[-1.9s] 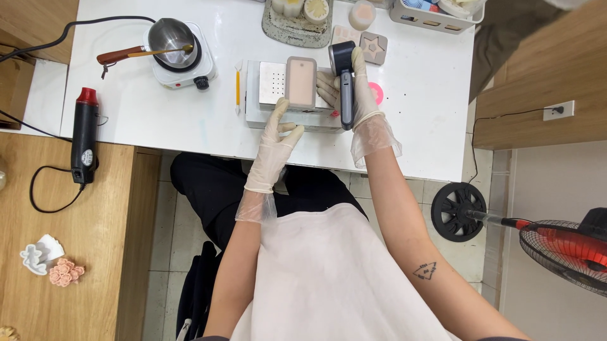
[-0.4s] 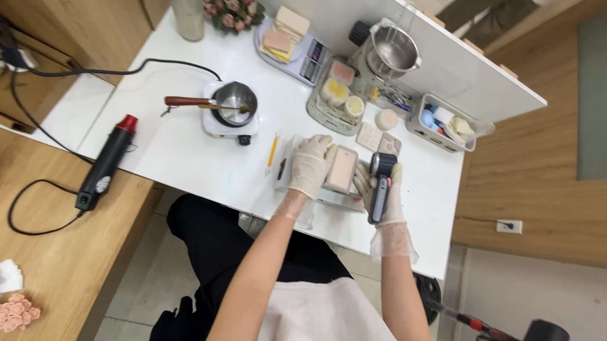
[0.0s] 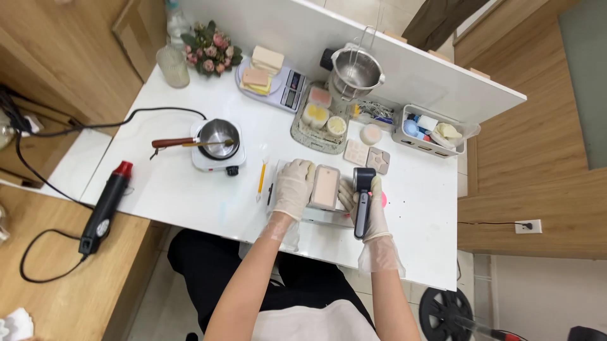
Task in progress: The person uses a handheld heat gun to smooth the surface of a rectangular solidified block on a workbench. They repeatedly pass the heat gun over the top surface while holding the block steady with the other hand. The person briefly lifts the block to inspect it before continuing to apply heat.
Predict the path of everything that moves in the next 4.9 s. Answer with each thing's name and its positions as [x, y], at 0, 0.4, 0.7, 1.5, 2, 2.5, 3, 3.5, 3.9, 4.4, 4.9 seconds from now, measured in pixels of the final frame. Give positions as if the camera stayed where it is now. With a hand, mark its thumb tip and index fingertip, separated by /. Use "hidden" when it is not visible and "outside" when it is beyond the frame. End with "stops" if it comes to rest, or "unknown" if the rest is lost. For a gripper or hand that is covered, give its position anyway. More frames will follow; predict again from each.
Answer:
black and grey handheld blower: [362, 201] [362, 206] [357, 205] [358, 210] [356, 207] [356, 209] [357, 210] [358, 210] [358, 209] stops
right hand: [380, 178]/[354, 196] [378, 181]/[346, 188] [374, 181]/[347, 192] [374, 186]/[346, 186] [368, 185]/[342, 187] [370, 186]/[346, 185] [370, 186]/[346, 185] [372, 187]/[346, 187] [370, 185]/[345, 186] [365, 189]/[342, 191] [365, 189]/[342, 192]

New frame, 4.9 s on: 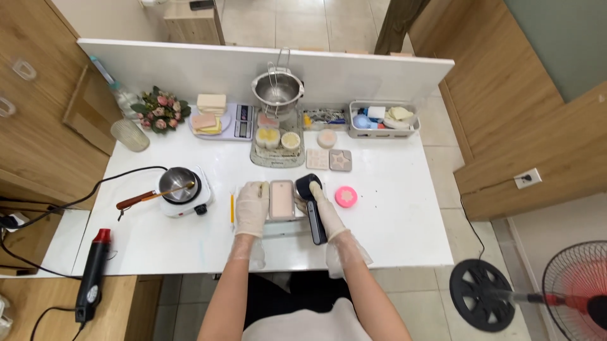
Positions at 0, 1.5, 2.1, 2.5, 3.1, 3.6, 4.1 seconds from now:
right hand: [315, 184]/[300, 192] [312, 179]/[296, 187] [313, 181]/[299, 190] [305, 186]/[295, 196] [306, 184]/[296, 192] [308, 184]/[297, 192] [300, 187]/[295, 205]

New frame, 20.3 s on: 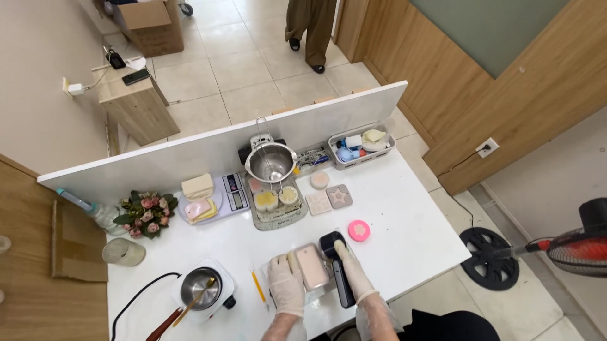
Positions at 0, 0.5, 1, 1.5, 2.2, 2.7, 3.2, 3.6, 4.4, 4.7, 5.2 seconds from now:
right hand: [336, 240]/[325, 247] [337, 244]/[329, 250] [341, 243]/[332, 252] [337, 248]/[327, 258] [336, 248]/[328, 256] [340, 246]/[329, 255] [338, 245]/[327, 255] [338, 244]/[326, 254] [336, 248]/[327, 253] [336, 248]/[327, 254] [335, 249]/[328, 259]

